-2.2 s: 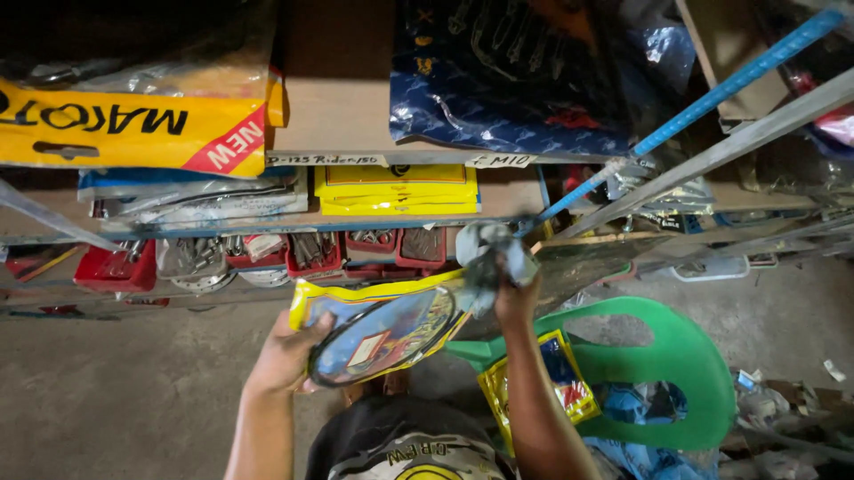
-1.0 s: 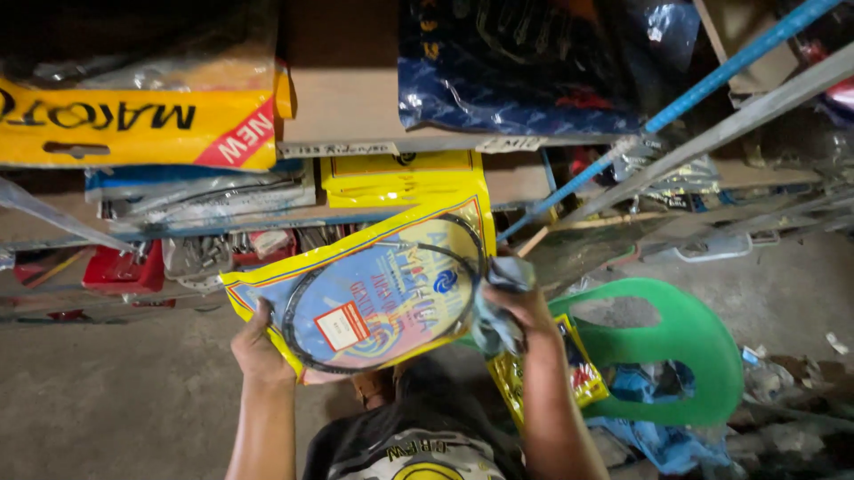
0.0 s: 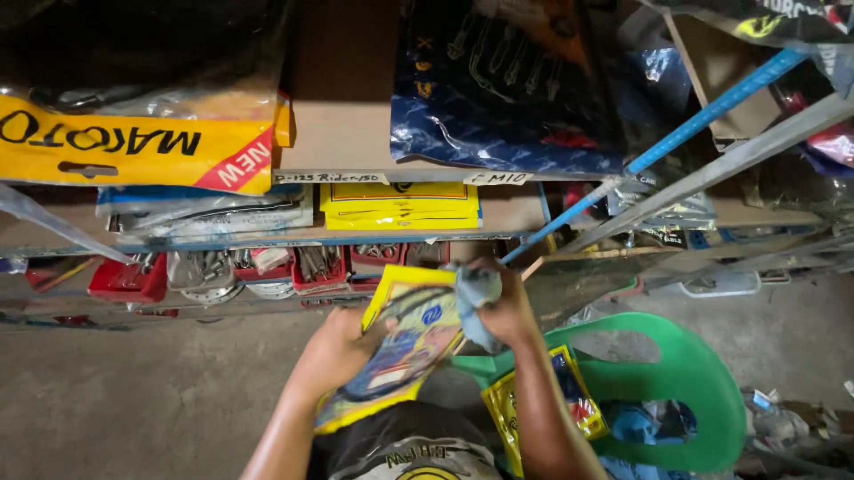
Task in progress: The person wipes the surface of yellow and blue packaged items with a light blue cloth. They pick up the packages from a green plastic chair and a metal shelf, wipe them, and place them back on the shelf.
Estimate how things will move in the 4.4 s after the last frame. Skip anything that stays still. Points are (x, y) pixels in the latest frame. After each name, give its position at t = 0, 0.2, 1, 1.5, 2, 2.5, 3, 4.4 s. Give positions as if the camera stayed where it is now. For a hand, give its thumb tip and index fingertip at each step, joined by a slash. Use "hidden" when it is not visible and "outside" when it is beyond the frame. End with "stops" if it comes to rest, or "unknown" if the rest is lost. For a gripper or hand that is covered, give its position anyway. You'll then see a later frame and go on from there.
light blue cloth: (476, 299) (462, 260) (474, 281) (480, 287) (498, 286) (484, 310) (483, 321) (396, 327)
yellow and blue Mishiba cable package: (394, 344) (418, 323) (423, 347) (414, 338) (398, 346) (391, 356) (389, 363) (440, 352)
left hand: (389, 327)/(373, 338) (405, 303)/(399, 324) (413, 322)/(404, 355) (369, 312)/(378, 341) (327, 311)/(338, 346) (334, 325)/(335, 352) (346, 332)/(338, 356) (384, 346)/(403, 349)
right hand: (458, 294)/(461, 275) (452, 264)/(481, 245) (434, 346)/(458, 273) (451, 353)/(457, 289) (467, 307)/(500, 302) (467, 291)/(493, 296) (486, 308)/(499, 309) (366, 417)/(372, 346)

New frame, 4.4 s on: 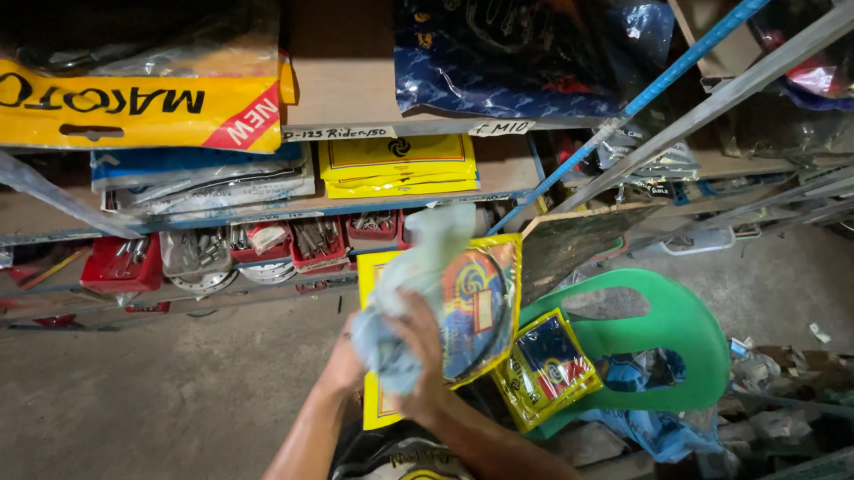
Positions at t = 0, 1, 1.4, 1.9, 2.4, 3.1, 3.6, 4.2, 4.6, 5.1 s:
light blue cloth: (407, 293) (429, 280) (445, 357) (553, 431) (535, 401) (506, 353) (460, 306) (431, 236) (431, 227) (438, 232)
yellow and blue Mishiba cable package: (447, 320) (385, 337) (423, 289) (450, 331) (464, 287) (412, 236) (411, 205) (393, 174) (393, 169) (399, 166)
left hand: (392, 318)/(410, 322) (341, 299)/(341, 339) (411, 330)/(426, 311) (387, 303)/(403, 298) (393, 328)/(382, 249) (350, 268)/(309, 226) (364, 273)/(336, 228) (323, 192)/(316, 182) (318, 199)/(314, 187) (319, 203)/(317, 190)
right hand: (386, 380)/(384, 314) (446, 342)/(435, 321) (461, 292)/(433, 310) (505, 380)/(486, 362) (529, 372)/(512, 344) (482, 315)/(493, 316) (466, 258)/(466, 271) (451, 185)/(455, 205) (449, 169)/(455, 197) (450, 183)/(436, 177)

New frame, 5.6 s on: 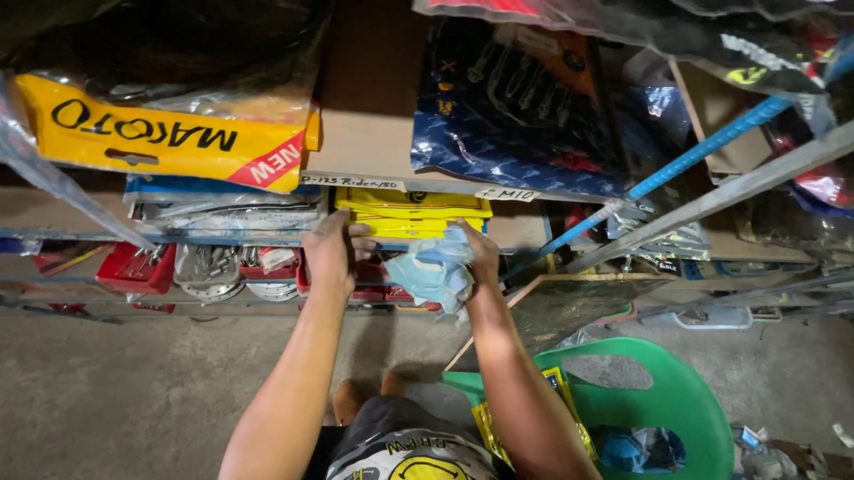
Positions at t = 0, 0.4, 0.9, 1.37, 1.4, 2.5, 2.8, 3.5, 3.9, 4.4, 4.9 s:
light blue cloth: (432, 272) (434, 269) (427, 273) (426, 274) (426, 273) (416, 291) (424, 305) (536, 379) (579, 426) (539, 451) (506, 471)
left hand: (340, 212)/(348, 215) (364, 214)/(368, 224) (370, 223)/(376, 232) (372, 226)/(378, 233) (373, 225)/(379, 233) (384, 242)/(389, 246) (430, 277)/(429, 269) (551, 344)/(546, 357) (603, 403)/(590, 406) (554, 424)/(549, 429) (531, 409)/(527, 405)
right hand: (456, 222)/(452, 222) (458, 234)/(442, 234) (455, 232)/(451, 233) (448, 233)/(450, 235) (447, 233)/(449, 237) (430, 242)/(425, 256) (437, 263)/(455, 260) (524, 367)/(550, 355) (568, 429)/(586, 416) (564, 448)/(557, 451) (528, 468)/(538, 462)

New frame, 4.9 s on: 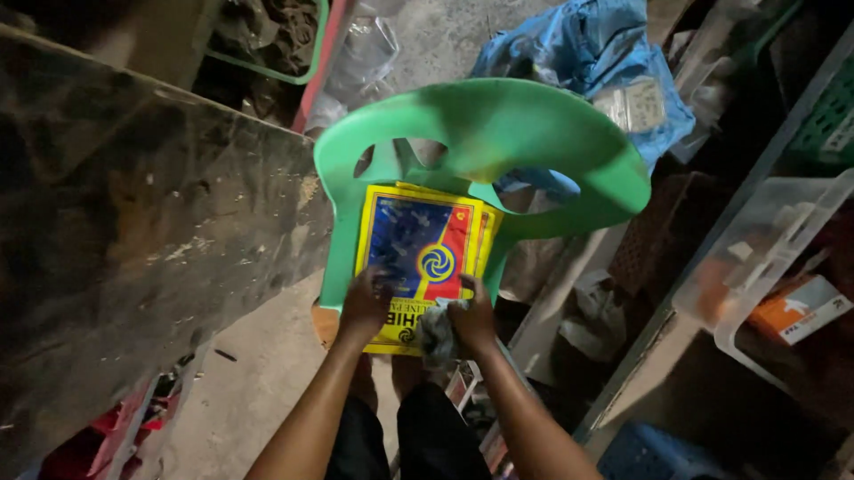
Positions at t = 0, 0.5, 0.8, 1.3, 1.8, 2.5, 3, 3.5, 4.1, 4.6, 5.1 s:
light blue cloth: (438, 333) (440, 326) (438, 334) (472, 365) outside outside outside outside outside outside outside
yellow and blue Mishiba cable package: (416, 267) (409, 274) (407, 279) (394, 310) outside outside outside outside outside outside outside
left hand: (387, 280)/(385, 269) (365, 284)/(350, 275) (364, 278)/(353, 276) (342, 322)/(342, 306) outside outside outside outside outside outside outside
right hand: (453, 301)/(459, 275) (452, 295)/(468, 285) (448, 299)/(457, 293) (455, 316)/(454, 305) outside/(311, 457) outside outside outside outside outside outside

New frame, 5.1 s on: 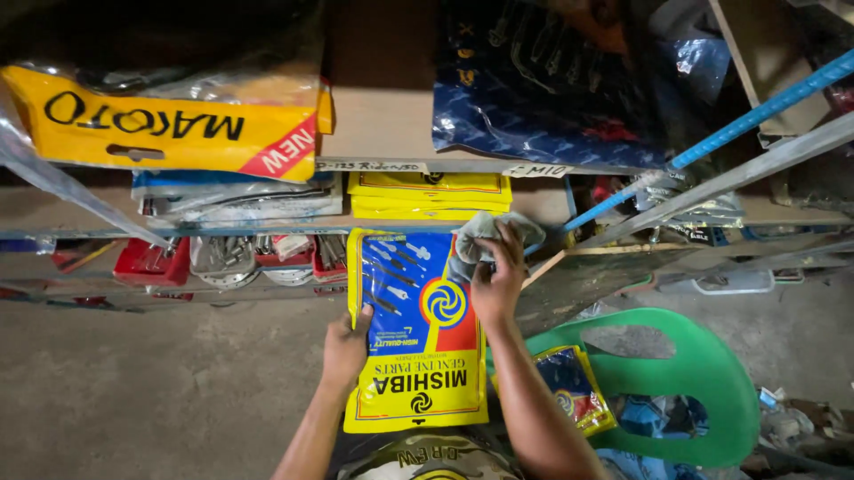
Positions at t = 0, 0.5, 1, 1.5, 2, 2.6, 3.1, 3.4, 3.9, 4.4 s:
light blue cloth: (488, 241) (428, 267) (513, 264) (418, 286) (428, 271) (477, 248) (428, 253) (351, 303) (482, 257) (448, 277)
yellow and blue Mishiba cable package: (416, 329) (424, 333) (422, 326) (445, 303) (443, 336) (408, 310) (371, 291) (367, 268) (377, 312) (424, 367)
left hand: (375, 307)/(378, 336) (393, 334)/(398, 334) (388, 317)/(390, 310) (395, 297)/(417, 296) (406, 306)/(420, 320) (373, 304)/(388, 308) (334, 304)/(351, 299) (333, 300)/(348, 292) (327, 307)/(348, 303) (392, 349)/(409, 347)
right hand: (483, 265)/(475, 243) (425, 282)/(425, 263) (508, 261)/(515, 248) (410, 316)/(428, 287) (427, 305)/(434, 262) (472, 255)/(481, 238) (397, 282)/(432, 238) (348, 310)/(370, 267) (468, 277)/(487, 262) (439, 300)/(458, 261)

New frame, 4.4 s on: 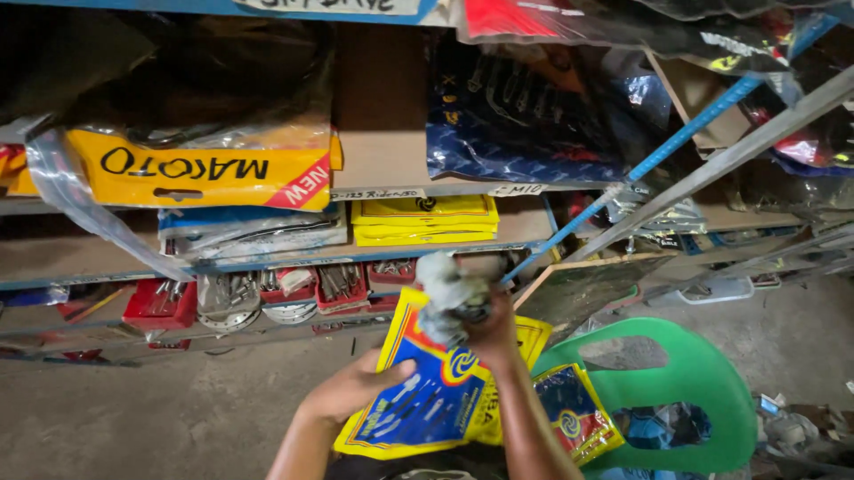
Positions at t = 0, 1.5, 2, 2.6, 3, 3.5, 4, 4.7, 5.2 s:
light blue cloth: (450, 296) (468, 348) (466, 370) (475, 378) (468, 379) (449, 378) (502, 365) (474, 370) (476, 356)
yellow and blue Mishiba cable package: (434, 384) (428, 382) (429, 406) (435, 402) (422, 386) (423, 387) (428, 374) (399, 377) (383, 349)
left hand: (403, 368)/(418, 367) (432, 358)/(423, 374) (446, 362)/(438, 371) (430, 357)/(430, 373) (390, 338)/(391, 369) (407, 347)/(405, 362) (364, 328)/(373, 345) (333, 330)/(344, 347) (314, 313)/(325, 316)
right hand: (442, 318)/(458, 281) (476, 350)/(475, 314) (458, 365)/(458, 327) (465, 354)/(458, 325) (458, 355)/(462, 313) (451, 351)/(451, 311) (488, 329)/(482, 309) (482, 345)/(477, 308) (484, 335)/(482, 309)

